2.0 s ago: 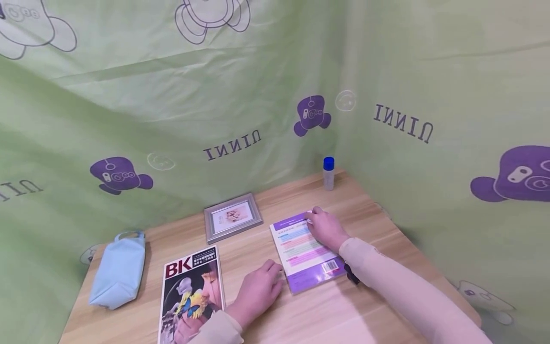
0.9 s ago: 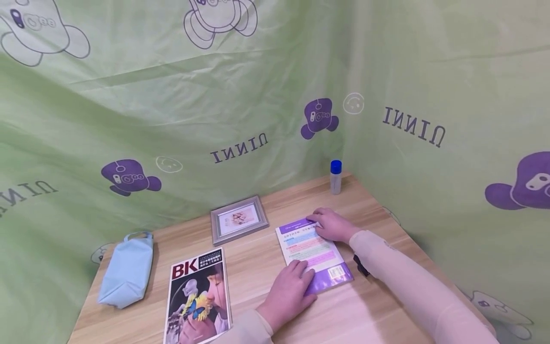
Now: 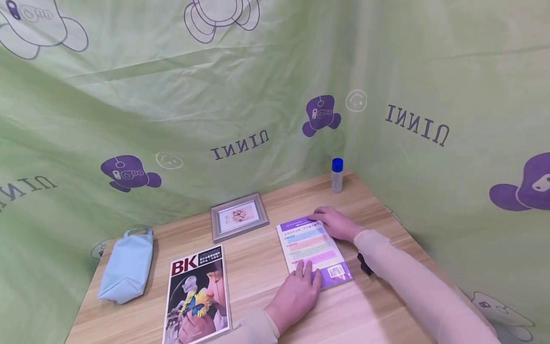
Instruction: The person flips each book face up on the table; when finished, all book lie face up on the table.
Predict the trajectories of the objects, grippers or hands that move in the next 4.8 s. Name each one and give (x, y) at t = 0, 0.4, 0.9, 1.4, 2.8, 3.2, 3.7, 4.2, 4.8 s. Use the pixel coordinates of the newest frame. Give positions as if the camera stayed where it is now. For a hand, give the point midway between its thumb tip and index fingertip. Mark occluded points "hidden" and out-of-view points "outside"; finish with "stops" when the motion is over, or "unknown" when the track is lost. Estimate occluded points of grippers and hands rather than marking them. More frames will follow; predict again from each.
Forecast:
purple book: (312, 250) (312, 250) (312, 249) (311, 250) (307, 250) (304, 248) (301, 246) (299, 243) (296, 238)
left hand: (318, 279) (319, 278) (317, 276) (318, 279) (305, 281) (297, 278) (292, 274) (286, 271) (278, 263)

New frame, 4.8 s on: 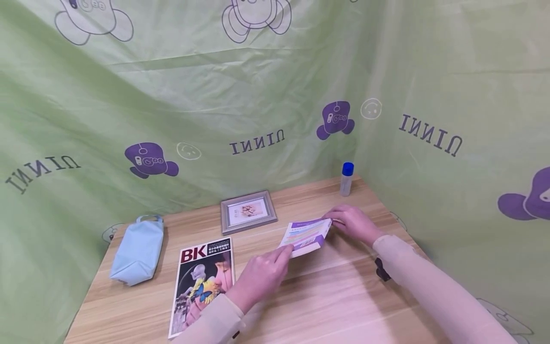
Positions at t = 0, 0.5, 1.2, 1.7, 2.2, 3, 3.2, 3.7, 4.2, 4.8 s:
purple book: (305, 236) (304, 231) (301, 228) (299, 227) (297, 228) (296, 228) stops
left hand: (290, 256) (286, 250) (277, 242) (272, 238) (268, 237) (267, 231) (266, 230) (265, 228) (267, 231) (267, 233)
right hand: (329, 222) (327, 217) (326, 216) (326, 214) stops

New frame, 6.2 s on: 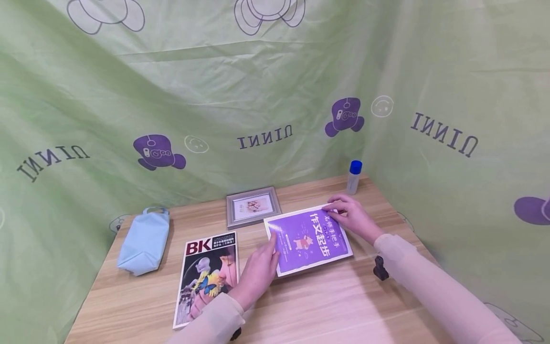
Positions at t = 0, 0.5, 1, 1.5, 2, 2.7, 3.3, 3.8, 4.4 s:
left hand: (277, 244) (277, 246) (282, 251) (286, 261) (289, 267) (291, 267) (291, 268) (292, 272) (288, 268)
right hand: (327, 213) (323, 219) (321, 221) (317, 222) (314, 226) (311, 225) (310, 225) (310, 226) (317, 225)

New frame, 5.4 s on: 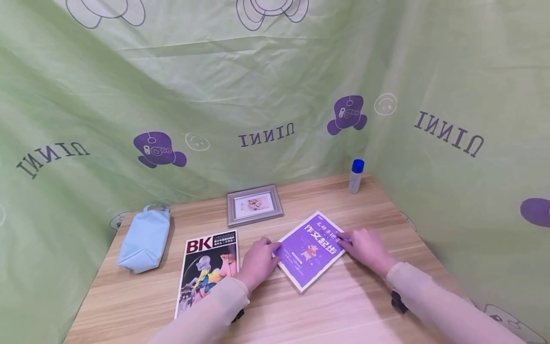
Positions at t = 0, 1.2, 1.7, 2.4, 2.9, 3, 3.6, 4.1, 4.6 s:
left hand: (280, 252) (282, 253) (282, 254) (285, 259) (286, 262) (286, 262) (289, 266) (290, 268) (293, 272)
right hand: (339, 240) (339, 240) (339, 239) (337, 236) (337, 234) (337, 233) (336, 232) stops

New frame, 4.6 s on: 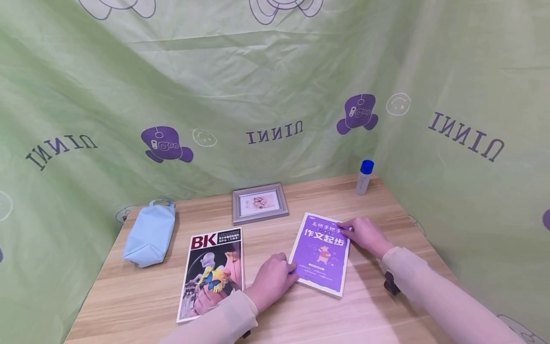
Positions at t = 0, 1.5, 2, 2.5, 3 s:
left hand: (298, 273) (307, 284) (313, 287) (316, 288) unknown
right hand: (341, 230) (334, 225) (331, 223) (330, 222) unknown

